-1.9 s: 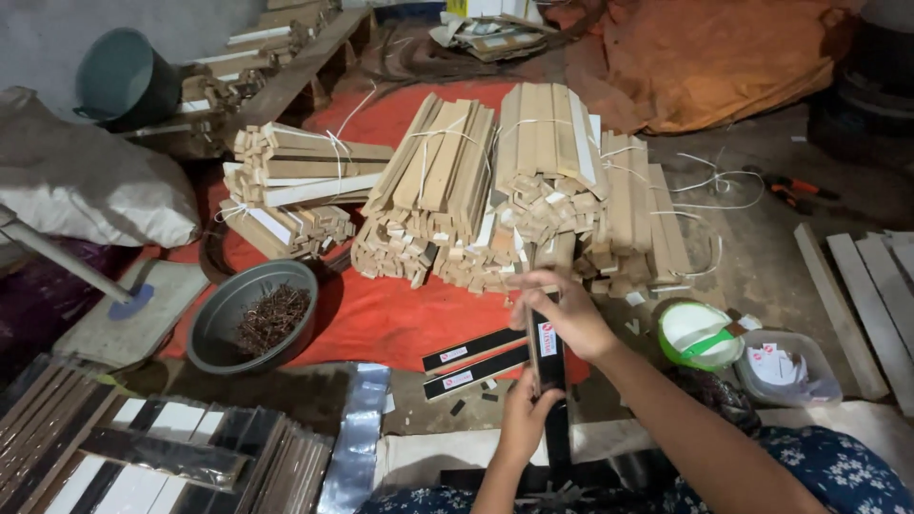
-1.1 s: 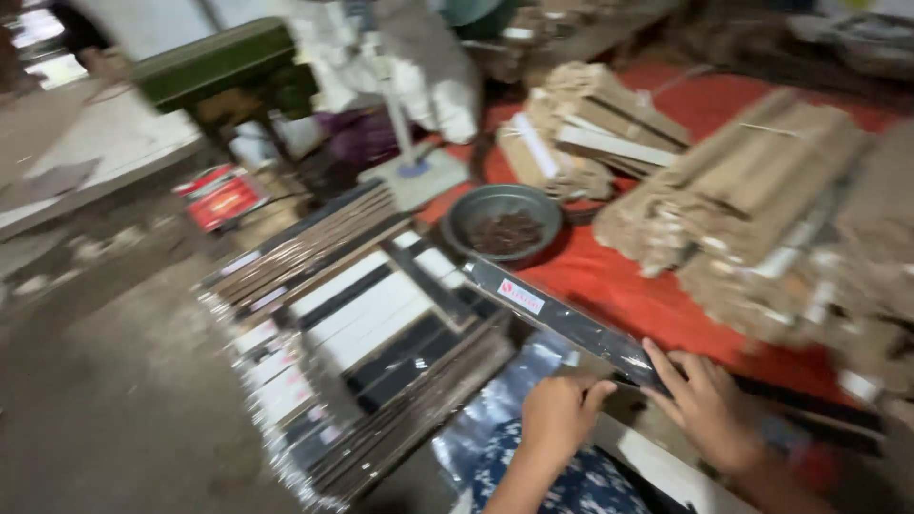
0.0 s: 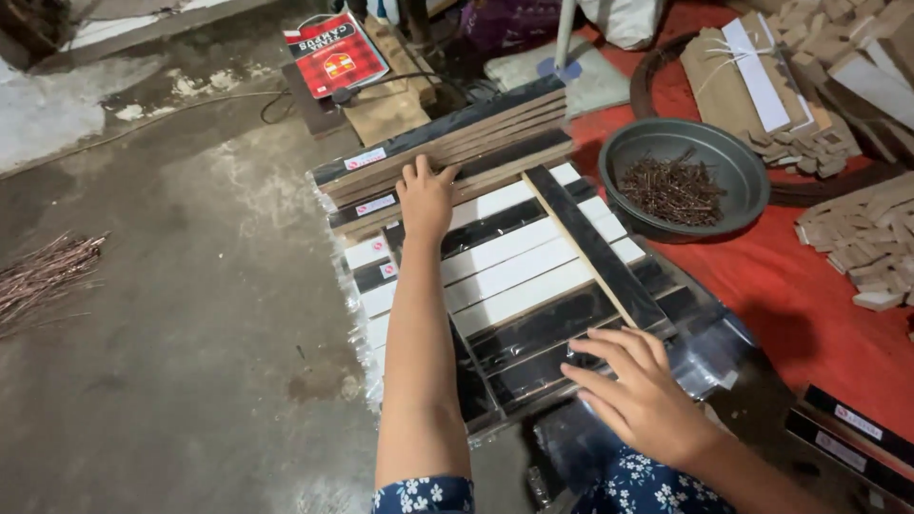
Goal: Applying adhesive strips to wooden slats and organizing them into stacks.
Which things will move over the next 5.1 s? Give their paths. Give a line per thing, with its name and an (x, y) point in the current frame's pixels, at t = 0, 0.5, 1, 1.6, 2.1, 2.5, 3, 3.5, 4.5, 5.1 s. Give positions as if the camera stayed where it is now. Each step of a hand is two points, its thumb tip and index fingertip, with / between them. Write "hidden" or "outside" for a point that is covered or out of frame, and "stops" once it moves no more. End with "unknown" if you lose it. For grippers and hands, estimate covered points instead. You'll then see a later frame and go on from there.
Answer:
black slat with label: (857, 458) (857, 458) (857, 458) outside outside outside outside outside outside outside
clear plastic sleeve: hidden hidden hidden (606, 412) (831, 455) (882, 430) outside (912, 436) outside (840, 455)
left hand: (454, 188)/(454, 166) (476, 201)/(463, 157) (595, 425)/(583, 425) (569, 425)/(564, 425) (838, 473)/(817, 406) (887, 454)/(875, 412) outside outside/(908, 412) outside/(900, 402) (863, 500)/(873, 476)
right hand: (579, 400)/(563, 372) (584, 440)/(570, 422) (795, 453)/(800, 456) outside outside outside outside outside outside outside

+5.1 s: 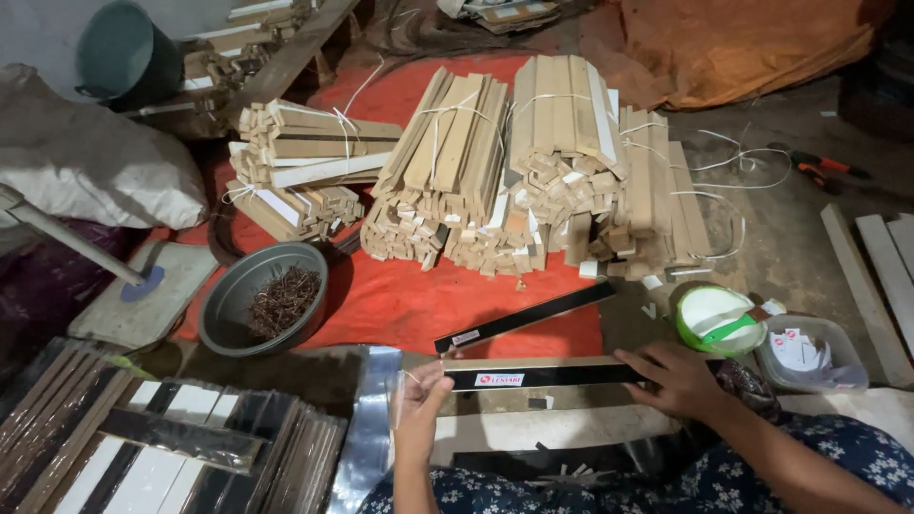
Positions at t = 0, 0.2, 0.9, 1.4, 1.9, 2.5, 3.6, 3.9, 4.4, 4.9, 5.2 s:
black slat with label: (550, 376) (548, 381) (509, 370) (568, 367) (565, 358) (573, 349) (312, 395) (162, 440) outside outside (22, 422)
black slat with label: (527, 317) (527, 317) (527, 317) (527, 317) (527, 317) (527, 317) (527, 317) (527, 317) (527, 317) (527, 317) (482, 314)
clear plastic sleeve: (421, 376) (423, 379) (456, 302) (546, 267) (554, 239) (569, 277) (317, 392) (173, 434) outside outside outside
left hand: (448, 386)/(443, 367) (459, 396)/(456, 366) (475, 326)/(476, 299) (573, 349)/(569, 317) (574, 354)/(552, 309) (577, 369)/(565, 336) (328, 424)/(288, 398) (172, 470)/(144, 431) outside outside (234, 486)/(227, 493)
right hand: (631, 379)/(618, 350) (622, 390)/(610, 354) (534, 393)/(529, 372) (544, 257)/(520, 258) (551, 231)/(524, 235) (581, 219)/(538, 228) (393, 371)/(352, 346) (224, 406)/(174, 399) (210, 493)/(178, 489) (321, 442)/(317, 437) (480, 320)/(476, 307)

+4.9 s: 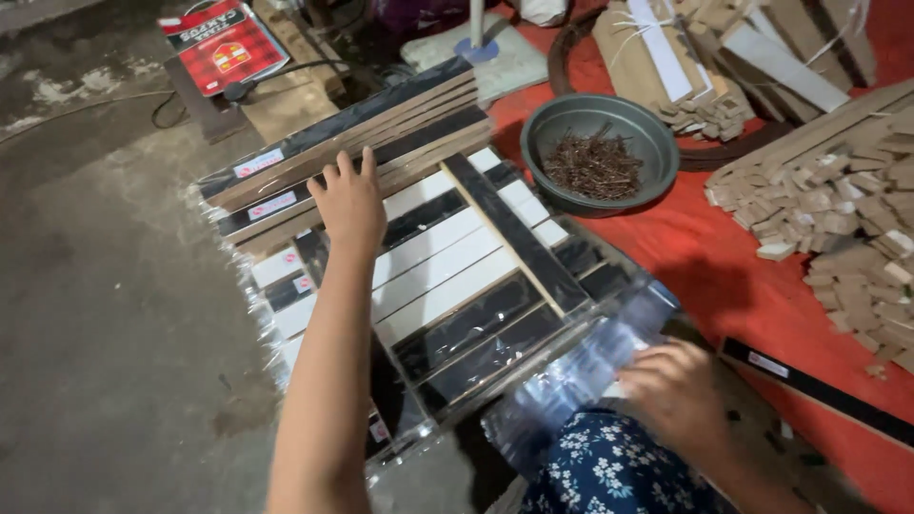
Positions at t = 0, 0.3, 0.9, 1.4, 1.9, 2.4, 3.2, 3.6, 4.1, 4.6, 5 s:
black slat with label: (357, 168) (400, 142) stops
black slat with label: (825, 393) (868, 426) (903, 477) outside outside outside outside outside outside stops
clear plastic sleeve: hidden hidden hidden (607, 370) (876, 387) (900, 392) (871, 410) (866, 409) (853, 406) (842, 407) (832, 403)
left hand: (369, 188)/(367, 150) (562, 370)/(547, 366) (483, 424)/(477, 405) (575, 383)/(566, 398) (887, 400)/(872, 360) outside/(900, 372) outside/(891, 405) (911, 452)/(802, 361) (866, 438)/(837, 418) (844, 422)/(837, 407) (836, 420)/(832, 401)
right hand: (628, 392)/(625, 382) (817, 407)/(823, 389) (904, 501)/outside outside outside outside outside outside outside outside outside

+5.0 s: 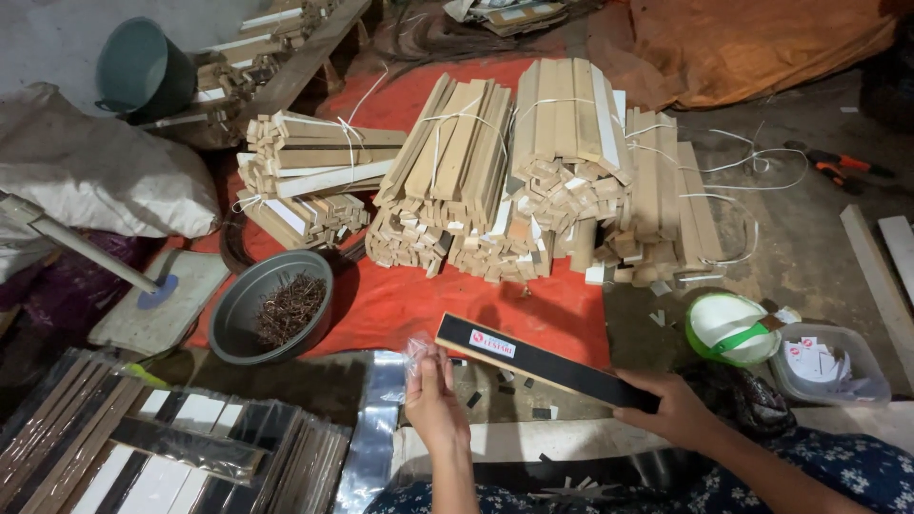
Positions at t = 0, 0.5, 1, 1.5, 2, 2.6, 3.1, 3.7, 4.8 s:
black slat with label: (547, 367) (552, 376) (547, 382) (543, 382) (594, 365) (605, 369) (594, 356) (379, 371) outside
clear plastic sleeve: (421, 354) (424, 367) (429, 362) (471, 307) (585, 236) (604, 245) (593, 339) (379, 371) outside
left hand: (425, 363)/(426, 351) (448, 368)/(398, 348) (469, 386)/(437, 356) (510, 334)/(503, 322) (595, 377)/(582, 356) (606, 376)/(598, 346) (594, 401)/(592, 378) (397, 415)/(389, 417) outside
right hand: (624, 417)/(616, 374) (633, 409)/(620, 357) (614, 413)/(605, 368) (565, 372)/(549, 341) (585, 229)/(561, 241) (605, 233)/(581, 244) (593, 277)/(575, 282) (457, 387)/(432, 353) (370, 452)/(346, 445)

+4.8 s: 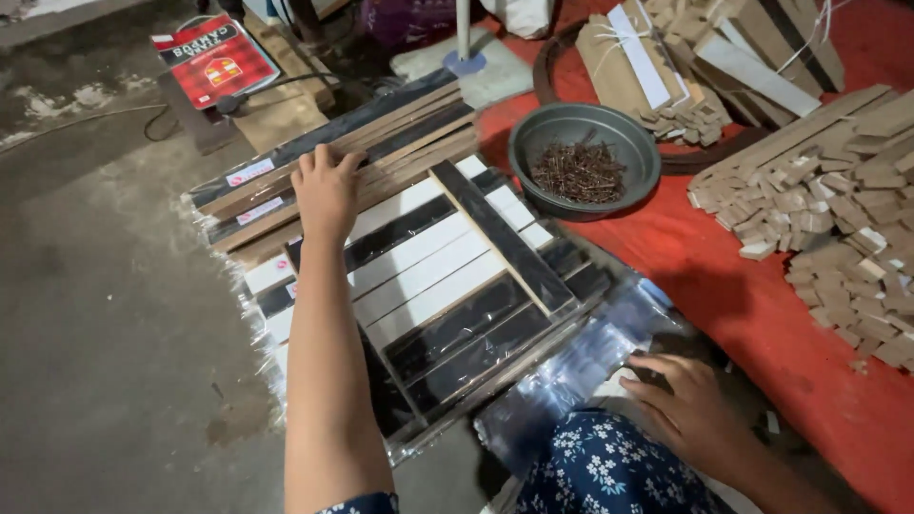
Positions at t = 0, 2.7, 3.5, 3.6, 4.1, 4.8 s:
left hand: (355, 176)/(360, 154) (774, 495)/(764, 487) (796, 508)/(792, 501) (784, 508)/(778, 495) (827, 451)/(844, 439) outside
right hand: (641, 411)/(623, 383) outside outside outside outside outside

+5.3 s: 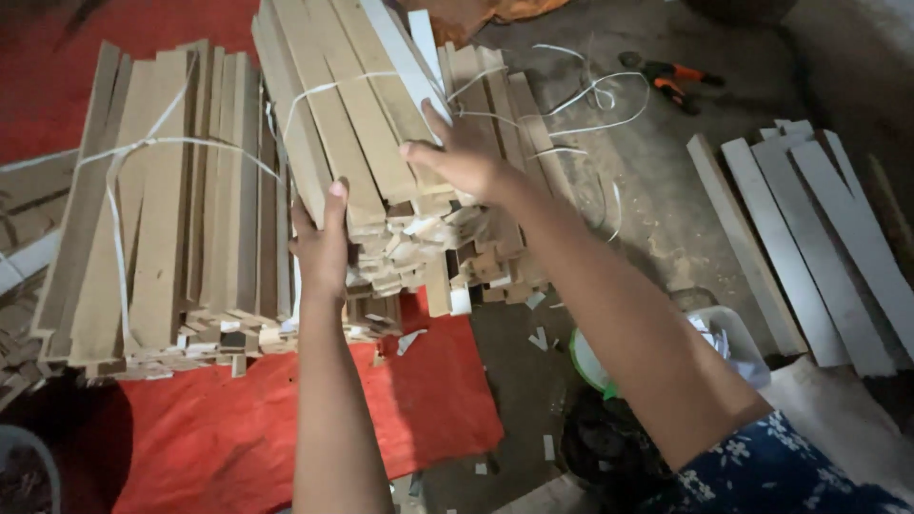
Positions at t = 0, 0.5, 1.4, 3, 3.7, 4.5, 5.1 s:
tied bundle of wooden slats: (368, 121) (420, 127) (486, 112) (626, 149) stops
white-faced wooden slat: (424, 43) (424, 43) (424, 43) (424, 43) (424, 43) (368, 168) hidden
left hand: (341, 184)/(299, 201) (508, 166)/(427, 121) (603, 212)/(585, 161) unknown
right hand: (399, 150)/(424, 105) (550, 168)/(532, 175) (653, 160)/(672, 130) (669, 176)/(676, 144) (446, 138)/(472, 122) (426, 165)/(443, 164) (440, 203)/(432, 173)

